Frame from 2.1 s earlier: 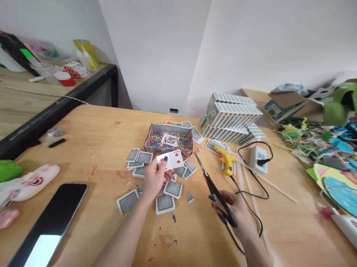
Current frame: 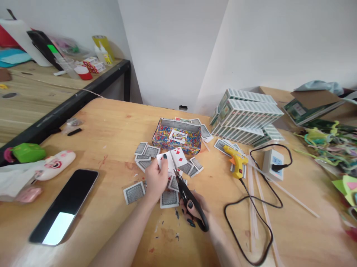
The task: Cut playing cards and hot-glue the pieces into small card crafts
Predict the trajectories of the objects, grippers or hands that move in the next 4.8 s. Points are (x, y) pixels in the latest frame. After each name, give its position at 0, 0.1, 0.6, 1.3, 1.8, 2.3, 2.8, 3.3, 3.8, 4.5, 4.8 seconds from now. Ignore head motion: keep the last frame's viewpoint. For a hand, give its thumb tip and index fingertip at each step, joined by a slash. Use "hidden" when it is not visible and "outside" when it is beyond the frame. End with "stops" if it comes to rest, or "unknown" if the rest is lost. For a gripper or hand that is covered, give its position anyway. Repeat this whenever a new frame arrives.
left hand: (165, 160)/(164, 169) (165, 160)/(164, 170) (165, 160)/(165, 169) (165, 160)/(165, 169) (165, 160)/(166, 169) (165, 160)/(168, 167) (168, 159)/(171, 164) (168, 160)/(171, 164) (168, 160)/(171, 165) (172, 162)/(173, 170) (171, 162)/(173, 168)

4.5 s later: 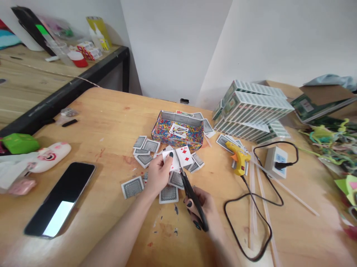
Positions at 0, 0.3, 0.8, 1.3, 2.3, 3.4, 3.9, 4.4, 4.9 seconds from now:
black-handled scissors: (190, 192) (189, 191) (195, 186) (213, 172) (214, 163) (217, 169) stops
red diamonds playing card: (173, 159) (173, 159) (171, 159) (172, 158) (159, 150) (180, 159) (179, 158) (175, 157) (180, 158)
left hand: (172, 157)/(172, 165) (171, 157)/(173, 163) (172, 155)/(176, 156) (177, 156)/(173, 157) (164, 155)/(156, 143) (183, 168)/(181, 150) (181, 164)/(179, 150) (180, 161)/(177, 153) (179, 163)/(178, 152)
right hand: (186, 200)/(190, 204) (183, 200)/(190, 203) (201, 196)/(193, 203) (209, 180)/(207, 182) (211, 173)/(211, 168) (188, 162)/(188, 156) (185, 163)/(183, 157) (181, 172)/(181, 157) (186, 166)/(183, 158)

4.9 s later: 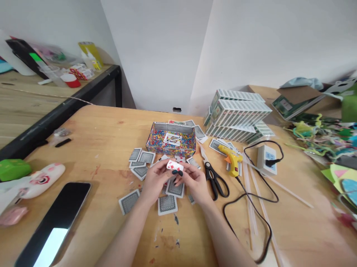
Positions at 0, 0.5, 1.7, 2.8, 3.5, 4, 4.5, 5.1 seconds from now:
red diamonds playing card: (175, 167) (174, 169) (176, 169) (173, 174) stops
right hand: (181, 174)/(178, 166) (178, 174)/(177, 169) (180, 170)/(180, 169) (176, 174)/(174, 176) (178, 174)/(175, 175) (178, 175)/(177, 176) (175, 177)/(168, 180) (177, 177)/(168, 181)

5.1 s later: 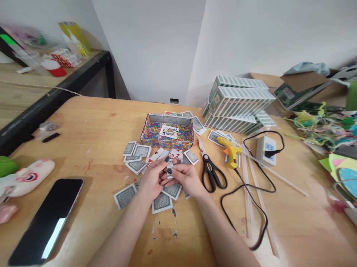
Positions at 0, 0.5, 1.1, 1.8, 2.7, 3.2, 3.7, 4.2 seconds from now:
red diamonds playing card: (170, 170) (171, 168) (170, 167) (170, 164) (171, 165) (171, 161) (170, 161) (175, 164)
left hand: (171, 163)/(172, 156) (174, 162)/(176, 157) (172, 161)/(173, 156) (171, 160)/(173, 157) (168, 161)/(174, 161) (169, 155)/(175, 155) (174, 160)/(175, 154) (171, 166)/(175, 161)
right hand: (173, 171)/(164, 175) (170, 171)/(166, 178) (170, 169)/(169, 178) (168, 170)/(173, 182) (170, 174)/(167, 176) (177, 166)/(172, 172) (174, 164)/(173, 167) (178, 165)/(173, 165)

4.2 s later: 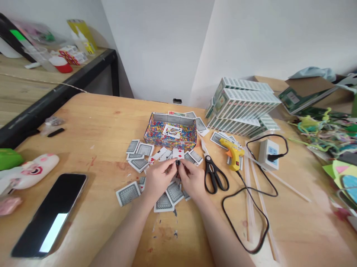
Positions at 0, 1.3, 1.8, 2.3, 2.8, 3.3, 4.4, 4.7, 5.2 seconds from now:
right hand: (181, 165)/(175, 164) (179, 165)/(174, 163) (181, 167)/(174, 162) (182, 169)/(174, 162) (182, 165)/(178, 163) (187, 162)/(183, 157) (185, 163)/(182, 159) (185, 163)/(182, 159) (187, 160)/(184, 161)

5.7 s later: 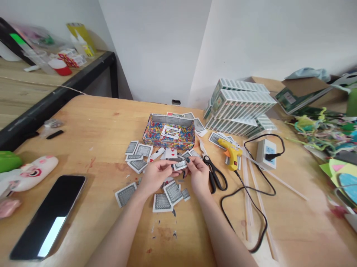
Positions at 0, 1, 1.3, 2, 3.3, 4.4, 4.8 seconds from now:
red diamonds playing card: (180, 165) (175, 160) (175, 161) (174, 164) (174, 167) (175, 169) (174, 166)
left hand: (174, 167)/(181, 164) (170, 162)/(171, 165) (173, 164)/(174, 157) (172, 161)/(172, 161) (176, 163)/(177, 155) (176, 170)/(181, 160) (173, 162)/(173, 158)
right hand: (188, 159)/(186, 162) (174, 168)/(178, 153) (173, 171)/(176, 154) (172, 169)/(168, 171) (171, 170)/(167, 179) (177, 176)/(173, 178) (176, 171)/(168, 173)

